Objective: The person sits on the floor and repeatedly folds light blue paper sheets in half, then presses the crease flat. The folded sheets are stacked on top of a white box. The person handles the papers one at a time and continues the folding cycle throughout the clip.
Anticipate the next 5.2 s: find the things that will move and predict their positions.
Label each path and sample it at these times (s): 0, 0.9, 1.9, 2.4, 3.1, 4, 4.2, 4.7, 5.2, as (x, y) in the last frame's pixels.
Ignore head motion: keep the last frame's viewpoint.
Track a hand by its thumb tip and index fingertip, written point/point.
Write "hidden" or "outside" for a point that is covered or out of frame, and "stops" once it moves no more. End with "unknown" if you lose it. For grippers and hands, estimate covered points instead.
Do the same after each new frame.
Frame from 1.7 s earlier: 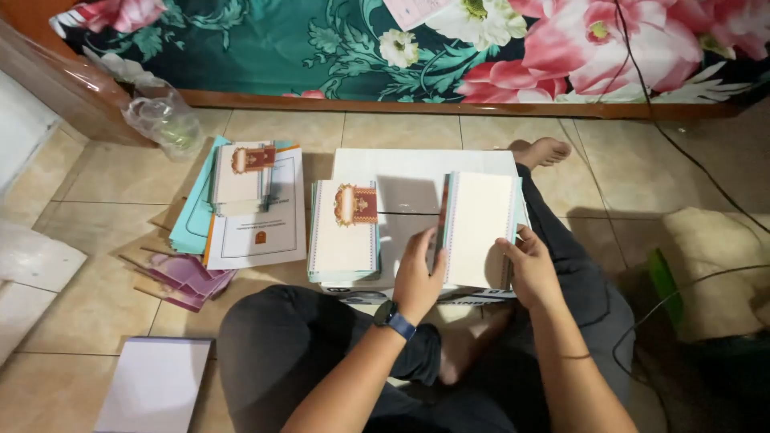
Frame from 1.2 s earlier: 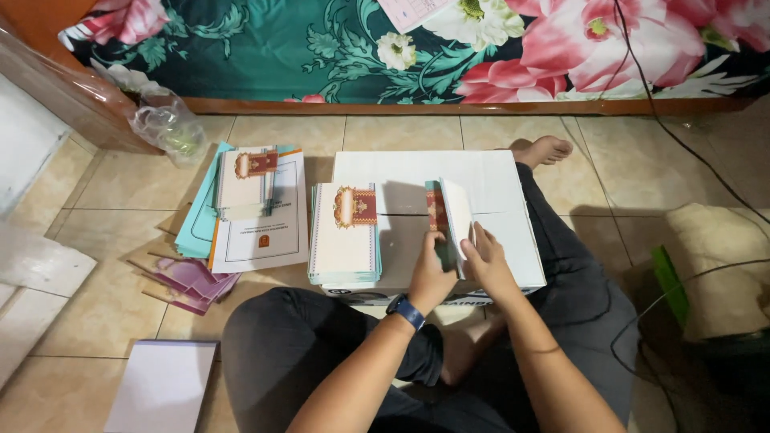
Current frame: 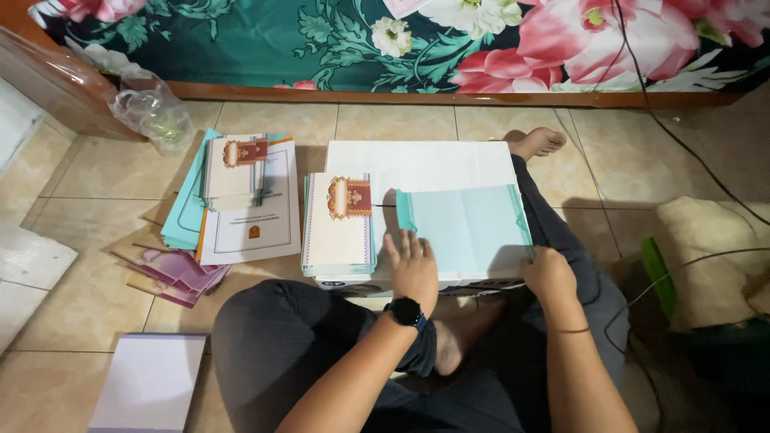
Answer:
cream and light blue folding card: (464, 232) (462, 236) (492, 220) (492, 220) (492, 220) (492, 220) (492, 220) (492, 220) hidden
cream and light blue folding card: (338, 220) (338, 220) (338, 220) (347, 216) (419, 208) (447, 224) (435, 222) (439, 221) (461, 231)
left hand: (427, 259)/(422, 238) (438, 263)/(429, 235) (324, 235)/(311, 238) (346, 242)/(338, 232) (373, 231)/(372, 216) (427, 229)/(415, 218) (431, 221)/(415, 211) (437, 227)/(427, 213) (418, 257)/(423, 227)
right hand: (524, 264)/(535, 255) (475, 225)/(497, 205) (387, 261)/(381, 237) (364, 269)/(363, 254) (440, 230)/(435, 221) (495, 221)/(491, 217) (480, 246)/(496, 210) (472, 260)/(478, 221) (519, 258)/(529, 236)

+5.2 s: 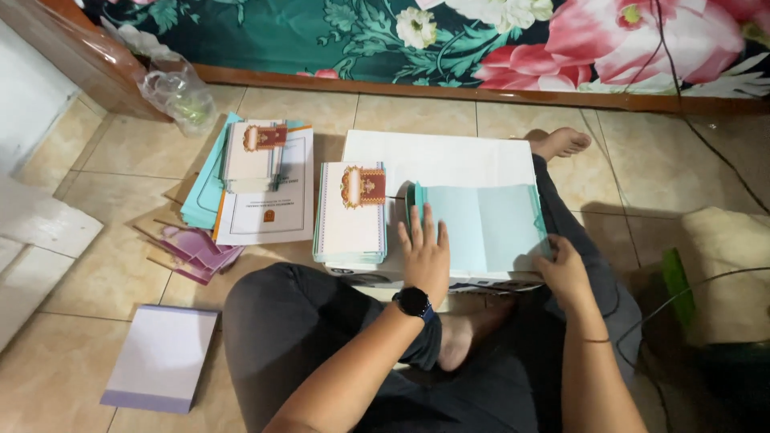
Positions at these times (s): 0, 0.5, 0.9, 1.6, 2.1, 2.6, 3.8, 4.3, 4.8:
cream and light blue folding card: (479, 229) (475, 229) (483, 228) (477, 231) (466, 231) (462, 234) (468, 231) (477, 240) (477, 240)
left hand: (433, 251)/(441, 222) (435, 260)/(440, 231) (461, 263)/(452, 235) (451, 265)/(450, 240) (453, 260)/(440, 227) (451, 259)/(436, 227) (453, 239)/(437, 214) (418, 248)/(418, 249) (346, 208)/(302, 197)
right hand: (537, 259)/(548, 238) (533, 259)/(549, 237) (540, 261)/(557, 234) (447, 259)/(446, 241) (502, 244)/(528, 223) (499, 215)/(521, 197) (463, 218)/(472, 194) (464, 249)/(469, 221) (471, 253)/(474, 224)

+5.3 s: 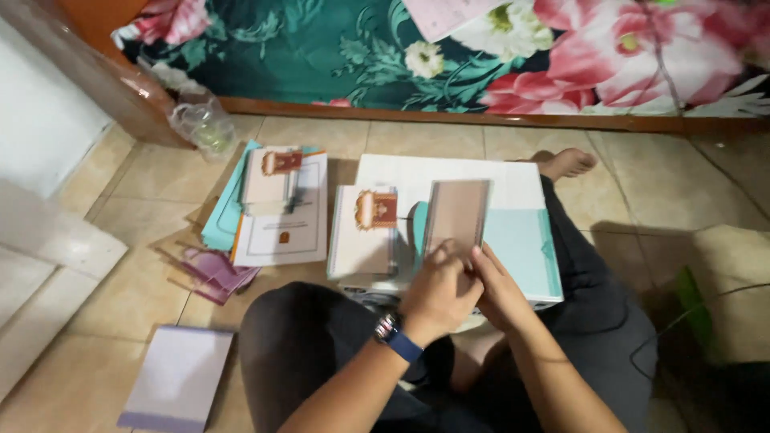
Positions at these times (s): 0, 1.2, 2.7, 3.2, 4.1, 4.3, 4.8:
cream and light blue folding card: (456, 221) (460, 222) (480, 249) stops
left hand: (481, 279)/(470, 277) (459, 260)/(454, 243) (469, 261)/(454, 235) (461, 254)/(457, 232) (462, 252)/(451, 227) (461, 250)/(449, 227) (461, 246)/(443, 221)
right hand: (474, 247)/(476, 239) (468, 245)/(477, 248) (530, 280)/(548, 253) (476, 243)/(477, 218) (472, 257)/(485, 234) (475, 228)/(488, 209) (509, 259)/(539, 243)

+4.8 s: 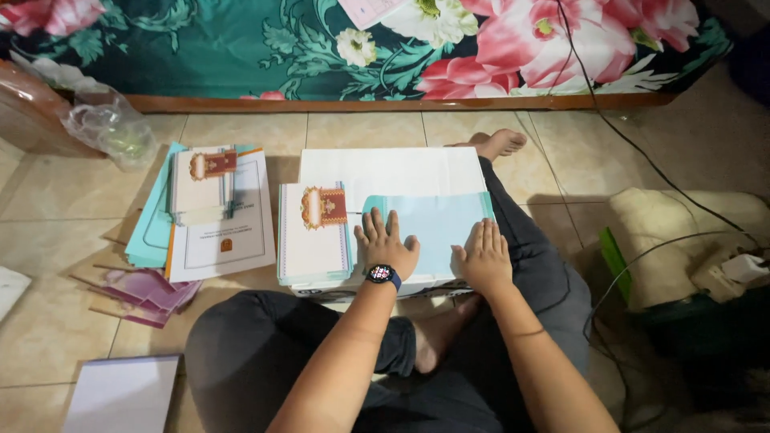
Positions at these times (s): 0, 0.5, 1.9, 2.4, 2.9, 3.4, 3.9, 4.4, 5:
cream and light blue folding card: (315, 230) (315, 230) (315, 230) (315, 230) (315, 230) (317, 228) (380, 227) (422, 224) (428, 222)
left hand: (411, 236)/(390, 213) (400, 227)/(363, 210) (415, 250)/(401, 226) (413, 246)/(395, 224) (305, 247)/(276, 257) (302, 259)/(281, 247) (411, 266)/(410, 259) (405, 233)/(403, 222) (424, 231)/(424, 242)
right hand: (457, 243)/(483, 224) (482, 227)/(496, 216) (420, 249)/(426, 219) (456, 239)/(482, 221) (401, 248)/(411, 233) (340, 287)/(333, 246) (405, 227)/(410, 221) (454, 233)/(458, 211) (425, 242)/(431, 238)

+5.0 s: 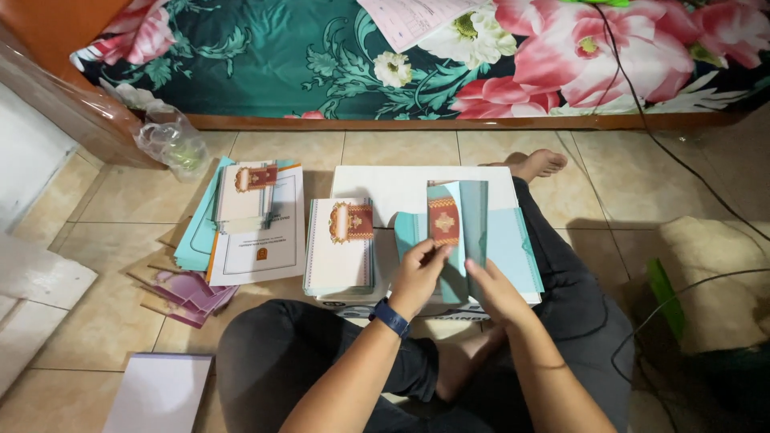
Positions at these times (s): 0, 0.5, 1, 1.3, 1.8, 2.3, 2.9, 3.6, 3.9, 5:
cream and light blue folding card: (457, 237) (472, 241) (466, 246) (463, 251) (462, 253) stops
left hand: (452, 246)/(451, 257) (452, 245)/(430, 251) (412, 247)/(397, 236) (416, 270)/(413, 251) (418, 269)/(411, 248) (423, 269)/(425, 247) (448, 270)/(431, 261) (445, 265)/(426, 244) (447, 268)/(428, 243) (430, 264)/(419, 242)
right hand: (453, 257)/(461, 253) (505, 243)/(501, 239) (519, 251)/(534, 240) (517, 253)/(533, 242) (518, 257)/(531, 245) (519, 258)/(531, 245) (454, 270)/(460, 246) (514, 296)/(525, 259) (513, 299)/(527, 273) (481, 234)/(511, 217)

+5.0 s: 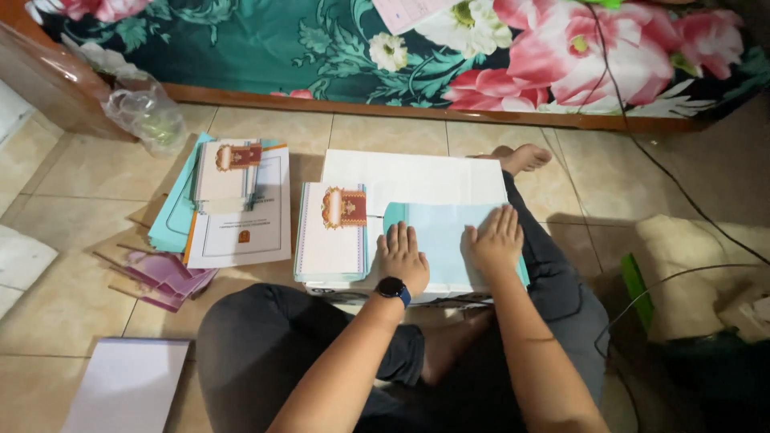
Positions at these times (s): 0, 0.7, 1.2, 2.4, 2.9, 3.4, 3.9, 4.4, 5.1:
cream and light blue folding card: (333, 229) (333, 229) (333, 229) (393, 218) (452, 226) (463, 228) (472, 228) (456, 245) (450, 247)
left hand: (421, 252)/(410, 230) (417, 250)/(391, 226) (420, 252)/(405, 230) (389, 255)/(383, 238) (414, 239)/(417, 232) (428, 241)/(430, 235) (408, 234)/(401, 240) (392, 262)/(391, 237) (415, 257)/(405, 235)
right hand: (471, 225)/(500, 210) (503, 254)/(517, 244) (443, 261)/(446, 237) (387, 245)/(390, 244) (471, 244)/(475, 227) (441, 244)/(458, 252) (517, 241)/(527, 238) (496, 253)/(507, 247) (500, 259)/(513, 241)

